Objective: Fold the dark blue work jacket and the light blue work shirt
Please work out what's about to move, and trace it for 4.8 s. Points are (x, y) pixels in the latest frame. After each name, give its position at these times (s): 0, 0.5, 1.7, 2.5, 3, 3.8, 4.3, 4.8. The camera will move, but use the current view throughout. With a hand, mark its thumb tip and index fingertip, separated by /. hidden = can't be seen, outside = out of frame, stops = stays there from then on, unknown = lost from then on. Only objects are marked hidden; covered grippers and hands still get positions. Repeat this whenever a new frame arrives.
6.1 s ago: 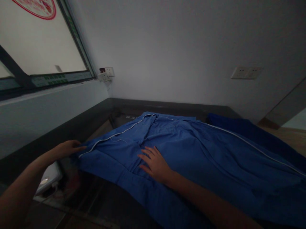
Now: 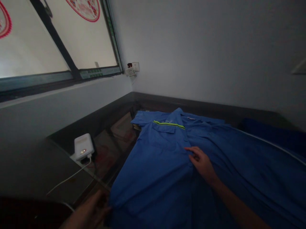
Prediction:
light blue work shirt: (189, 164) (187, 161) (188, 156) (184, 159) (191, 165) (192, 171) (188, 167) (191, 166)
left hand: (111, 206)/(110, 198) (183, 119)/(184, 119) (188, 120)/(187, 116) (186, 119)/(185, 115) (194, 122)/(194, 119) (205, 133)/(203, 127) (205, 134)/(205, 126) (205, 135)/(209, 126)
right hand: (189, 155)/(184, 150) (189, 152)/(183, 150) (192, 152)/(186, 149) (206, 169)/(198, 159) outside outside unknown

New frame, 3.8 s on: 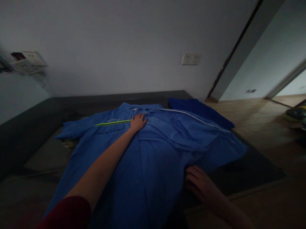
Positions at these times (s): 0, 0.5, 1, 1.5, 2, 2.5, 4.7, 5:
light blue work shirt: (141, 156) (142, 154) (143, 152) (143, 152) (144, 152) (143, 151) (135, 156) (133, 157)
left hand: (147, 119)/(145, 114) (147, 120)/(145, 114) (147, 121)/(147, 112) (156, 124)/(159, 119) (164, 133)/(169, 125) (162, 130)/(165, 123) (133, 118)/(130, 110) (138, 130)/(139, 123)

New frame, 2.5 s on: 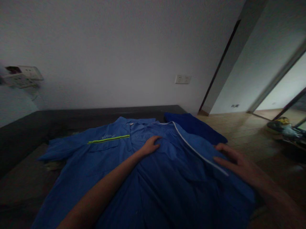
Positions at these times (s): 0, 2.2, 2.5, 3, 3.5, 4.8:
light blue work shirt: (140, 172) (129, 177) (128, 179) (128, 172) (127, 174) (130, 172)
left hand: (159, 146)/(162, 138) (129, 133)/(127, 125) (135, 147)/(136, 139) (139, 163)/(142, 153) stops

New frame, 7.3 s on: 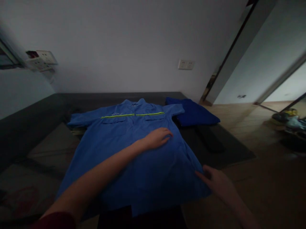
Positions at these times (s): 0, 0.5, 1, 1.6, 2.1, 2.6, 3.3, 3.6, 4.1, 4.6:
left hand: (168, 139)/(173, 137) (180, 134)/(181, 135) (178, 131)/(180, 132) (177, 136)/(178, 136) (184, 135)/(186, 133) (147, 140)/(146, 141) (133, 161)/(132, 165) (93, 189)/(92, 195) (82, 207)/(83, 208) (71, 215)/(67, 214)
right hand: (195, 171)/(204, 180) (202, 170)/(204, 181) (204, 170)/(201, 181) (202, 171)/(201, 183) (202, 171)/(200, 184) (200, 145)/(199, 149) (176, 124)/(179, 124) (184, 130)/(188, 132) (198, 178)/(199, 184) (201, 175)/(205, 176)

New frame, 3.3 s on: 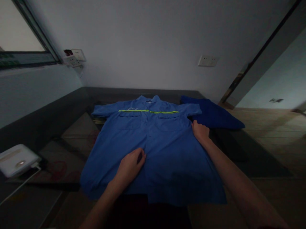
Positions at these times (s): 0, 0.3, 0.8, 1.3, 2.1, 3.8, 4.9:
light blue work shirt: (147, 140) (146, 140) (145, 140) (146, 141) (145, 141) (145, 131) (146, 134)
left hand: (145, 155)/(144, 159) (110, 173)/(108, 179) (101, 187)/(100, 188) (92, 191)/(88, 190) (143, 191)/(142, 189) (151, 165)/(157, 160) unknown
right hand: (191, 124)/(194, 125) (200, 132)/(204, 135) (213, 185)/(213, 191) (217, 182)/(221, 184) (149, 184)/(148, 180) (149, 105)/(148, 103) (148, 108)/(148, 107)

